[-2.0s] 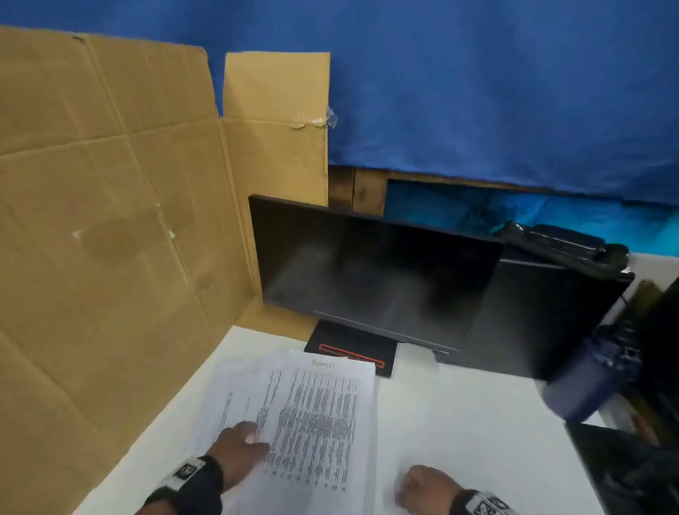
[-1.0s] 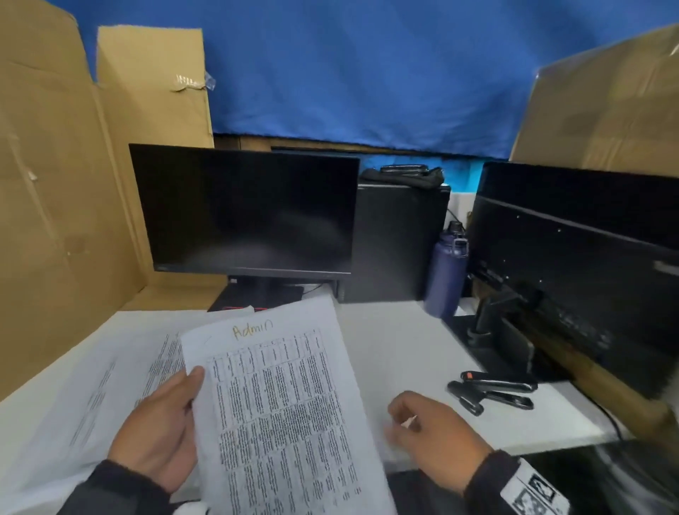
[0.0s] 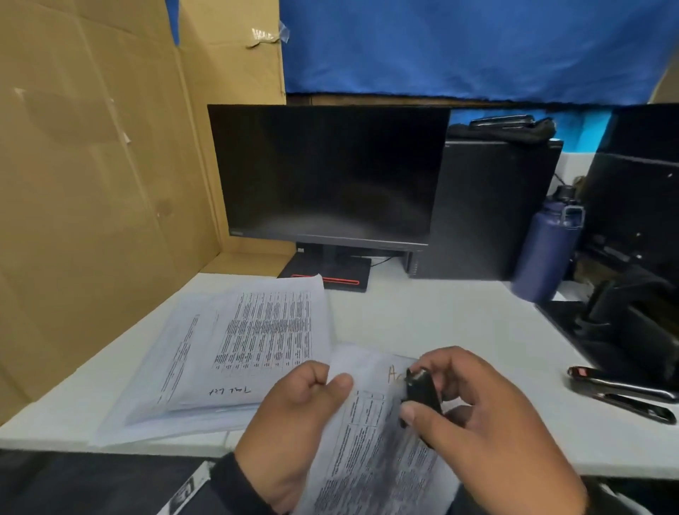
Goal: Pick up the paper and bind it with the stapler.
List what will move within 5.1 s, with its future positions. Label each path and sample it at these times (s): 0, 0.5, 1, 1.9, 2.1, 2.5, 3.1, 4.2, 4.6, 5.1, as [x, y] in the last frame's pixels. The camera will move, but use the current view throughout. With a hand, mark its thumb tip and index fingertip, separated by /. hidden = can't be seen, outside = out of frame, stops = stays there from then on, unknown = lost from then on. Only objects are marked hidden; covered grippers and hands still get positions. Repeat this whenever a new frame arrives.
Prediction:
paper set labeled Admin: [371, 451] [425, 494] outside outside outside outside outside [416, 483] [362, 415] [402, 421]
small black stapler: [422, 395] [443, 415] [453, 421] [453, 428] [465, 435] [453, 440] [447, 436] [562, 406] [581, 404] [617, 415]
left hand: [359, 380]/[347, 388] [412, 392]/[424, 397] [421, 399]/[439, 412] [427, 410]/[447, 420] [423, 403]/[438, 410] [424, 410]/[445, 415] [406, 410]/[417, 413] [350, 389]/[370, 393] [284, 312]/[298, 321] [310, 316]/[329, 314]
right hand: [403, 425]/[406, 377] [416, 434]/[435, 399] [425, 441]/[442, 406] [426, 447]/[439, 415] [426, 446]/[445, 397] [442, 421]/[444, 411] [444, 413]/[429, 403] [549, 399]/[548, 392] [577, 404]/[561, 392] [457, 401]/[449, 385]

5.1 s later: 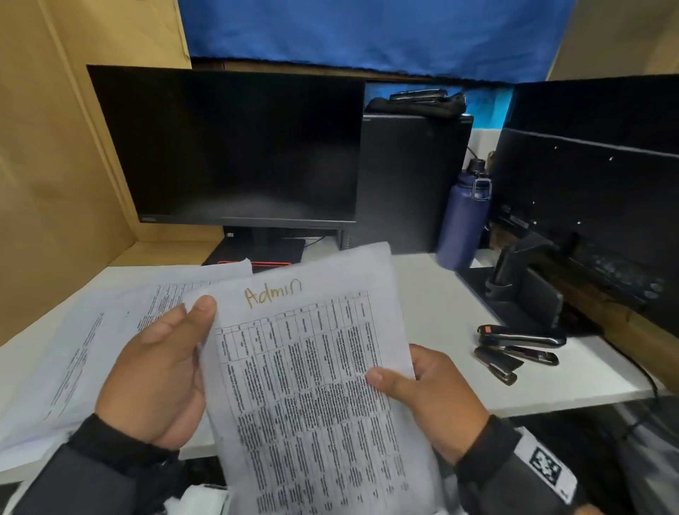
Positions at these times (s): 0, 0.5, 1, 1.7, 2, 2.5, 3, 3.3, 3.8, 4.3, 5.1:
paper set labeled Admin: [313, 398] [348, 361] [353, 359] [370, 285] [371, 281] [366, 286] [362, 280] [352, 311] [319, 378] [311, 397] [348, 285]
left hand: [207, 304]/[236, 299] [269, 338]/[281, 336] [269, 333]/[277, 324] [291, 301]/[305, 285] [304, 326]/[308, 303] [300, 325]/[309, 313] [300, 331]/[315, 327] [295, 361]/[308, 362] [236, 342]/[256, 335] [240, 344]/[259, 341] [319, 333]/[318, 297]
right hand: [368, 371]/[362, 356] [403, 326]/[398, 319] [408, 339]/[404, 322] [424, 304]/[421, 287] [432, 310]/[425, 272] [429, 283]/[422, 265] [404, 304]/[403, 283] [414, 318]/[408, 306] [384, 381]/[371, 366] [376, 396]/[361, 376] [470, 226]/[461, 232]

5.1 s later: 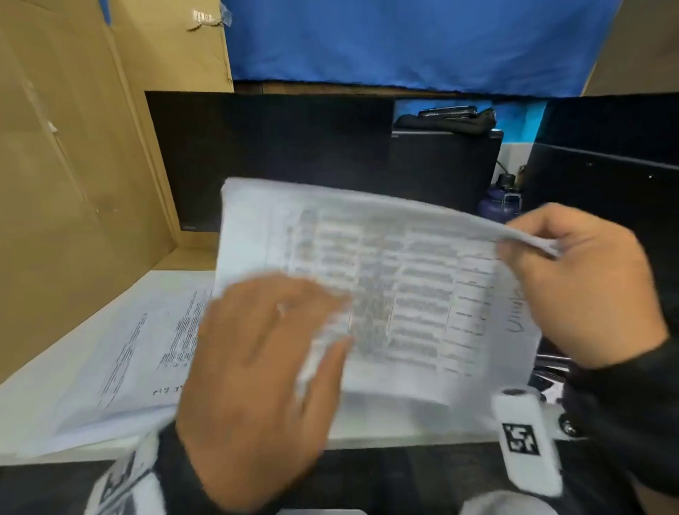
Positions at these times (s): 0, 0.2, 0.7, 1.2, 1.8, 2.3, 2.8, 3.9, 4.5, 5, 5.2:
paper set labeled Admin: [377, 297] [386, 252] [378, 287] [387, 300] [376, 294] [335, 390] [382, 434] [395, 449] [406, 467] [367, 368] [395, 347]
large black stapler with orange tab: [552, 370] [552, 370] [552, 370] [552, 370] [552, 370] [544, 353] [530, 311] [520, 327] [529, 312] [560, 359] [567, 365]
left hand: [351, 341]/[350, 308] [398, 386]/[358, 320] [309, 282]/[327, 267] [313, 294]/[323, 277] [298, 281]/[318, 293] [281, 365]/[273, 393] [329, 404]/[335, 421] [340, 414]/[336, 434] [357, 427]/[355, 445] [316, 357]/[322, 364] [336, 344]/[339, 333]
right hand: [498, 244]/[489, 250] [501, 278]/[502, 277] [429, 332]/[428, 311] [443, 311]/[439, 295] [465, 294]/[454, 303] [554, 366]/[566, 360] [533, 267]/[496, 278] [534, 304]/[493, 303] [505, 295]/[490, 316] [534, 354]/[546, 359] [550, 368]/[567, 380]

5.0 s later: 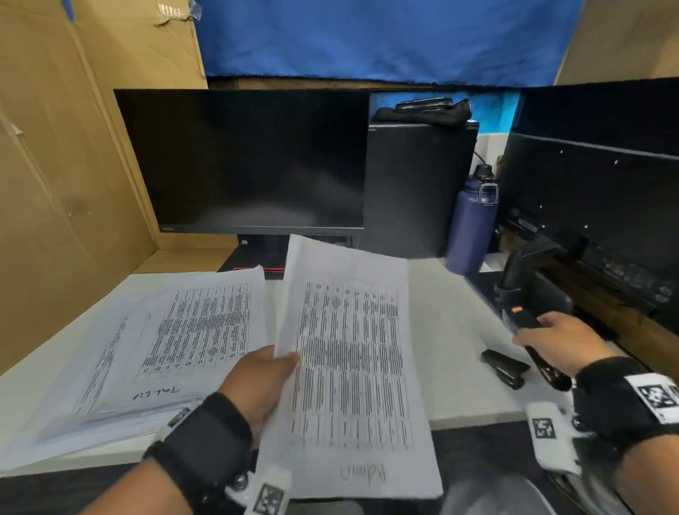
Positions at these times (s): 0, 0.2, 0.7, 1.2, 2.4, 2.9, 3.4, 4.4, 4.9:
paper set labeled Admin: [350, 361] [391, 335] [350, 324] stops
paper set labeled Task List: [194, 334] [194, 334] [194, 334] [194, 334] [327, 328] [342, 303] [339, 297] [319, 348] [331, 372]
small black stapler: [505, 368] [505, 368] [505, 368] [505, 368] [505, 368] [505, 368] [505, 368] [500, 333] [464, 306]
large black stapler with orange tab: [536, 342] [545, 348] [534, 345] hidden [526, 381] stops
left hand: [299, 353]/[306, 359] [320, 339]/[323, 328] [280, 307]/[280, 308] [167, 358]/[147, 354] [259, 330]/[276, 313] [279, 309]/[279, 283] [275, 308]/[287, 289] [253, 321]/[262, 350] [272, 343]/[275, 377]
right hand: [512, 339]/[523, 343] [528, 351]/[544, 362] [519, 348]/[541, 353] [445, 329]/[479, 292] [395, 316]/[389, 306] [403, 324]/[414, 288] [395, 330]/[397, 322] [492, 336]/[495, 334] [455, 304]/[451, 301]

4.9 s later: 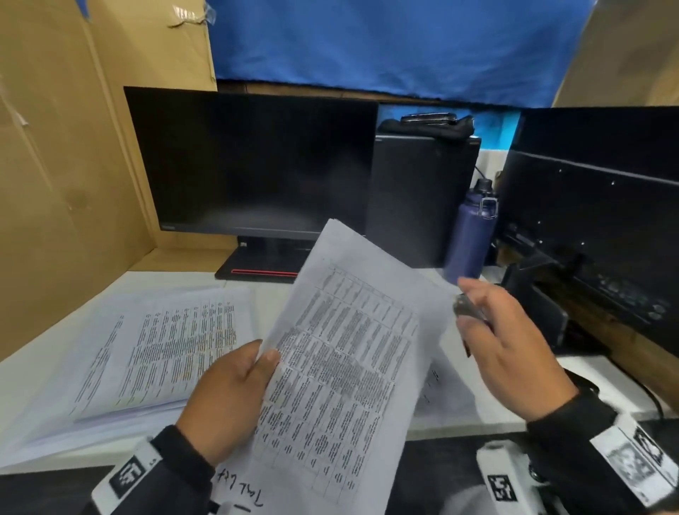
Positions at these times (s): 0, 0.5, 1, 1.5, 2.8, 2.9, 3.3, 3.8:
paper set labeled Task List: [334, 377] [356, 458] [351, 476] [353, 473] [373, 479] [374, 479] [365, 478] [356, 451]
small black stapler: [469, 315] [385, 378] [363, 388] [369, 400] [355, 398] [356, 398] [362, 401] [487, 372]
left hand: [275, 346]/[277, 381] [351, 389]/[363, 380] [338, 363]/[350, 385] [341, 371]/[353, 398] [335, 372]/[350, 384] [340, 369]/[350, 383] [327, 384]/[349, 392] [299, 370]/[314, 379]
right hand: [459, 314]/[454, 311] [378, 398]/[376, 383] [352, 405]/[358, 383] [352, 410]/[361, 393] [356, 387]/[347, 385] [355, 384]/[349, 386] [353, 399]/[350, 390] [491, 379]/[496, 377]

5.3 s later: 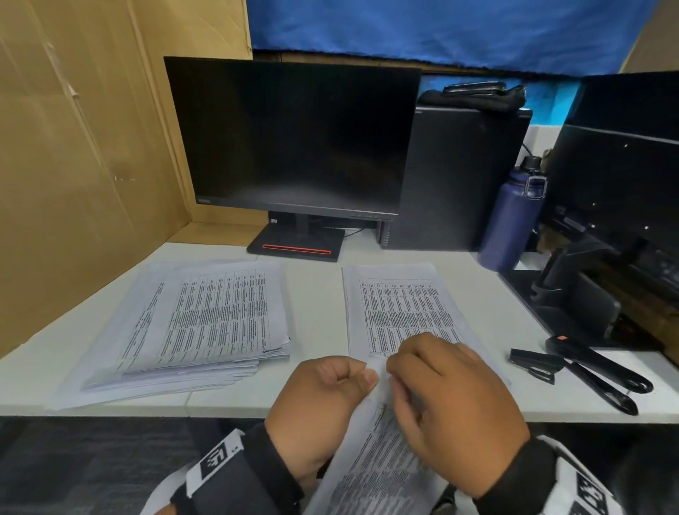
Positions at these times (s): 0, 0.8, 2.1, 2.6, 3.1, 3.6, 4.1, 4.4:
paper set labeled Task List: [377, 462] [374, 474] [287, 325] [394, 261] [411, 237] [423, 226] [398, 269] [402, 270]
left hand: [378, 372]/[383, 388] [386, 378]/[393, 396] [189, 219]/[205, 225] [300, 174]/[300, 152] [331, 206]/[342, 218] [330, 204]/[229, 117] [333, 273]/[337, 251] [335, 282]/[341, 268]
right hand: [399, 386]/[396, 382] [400, 391]/[410, 403] [379, 444]/[401, 449] [457, 273]/[453, 247] [478, 223]/[548, 142] [487, 202]/[488, 206] [441, 286]/[443, 271] [451, 274]/[466, 250]

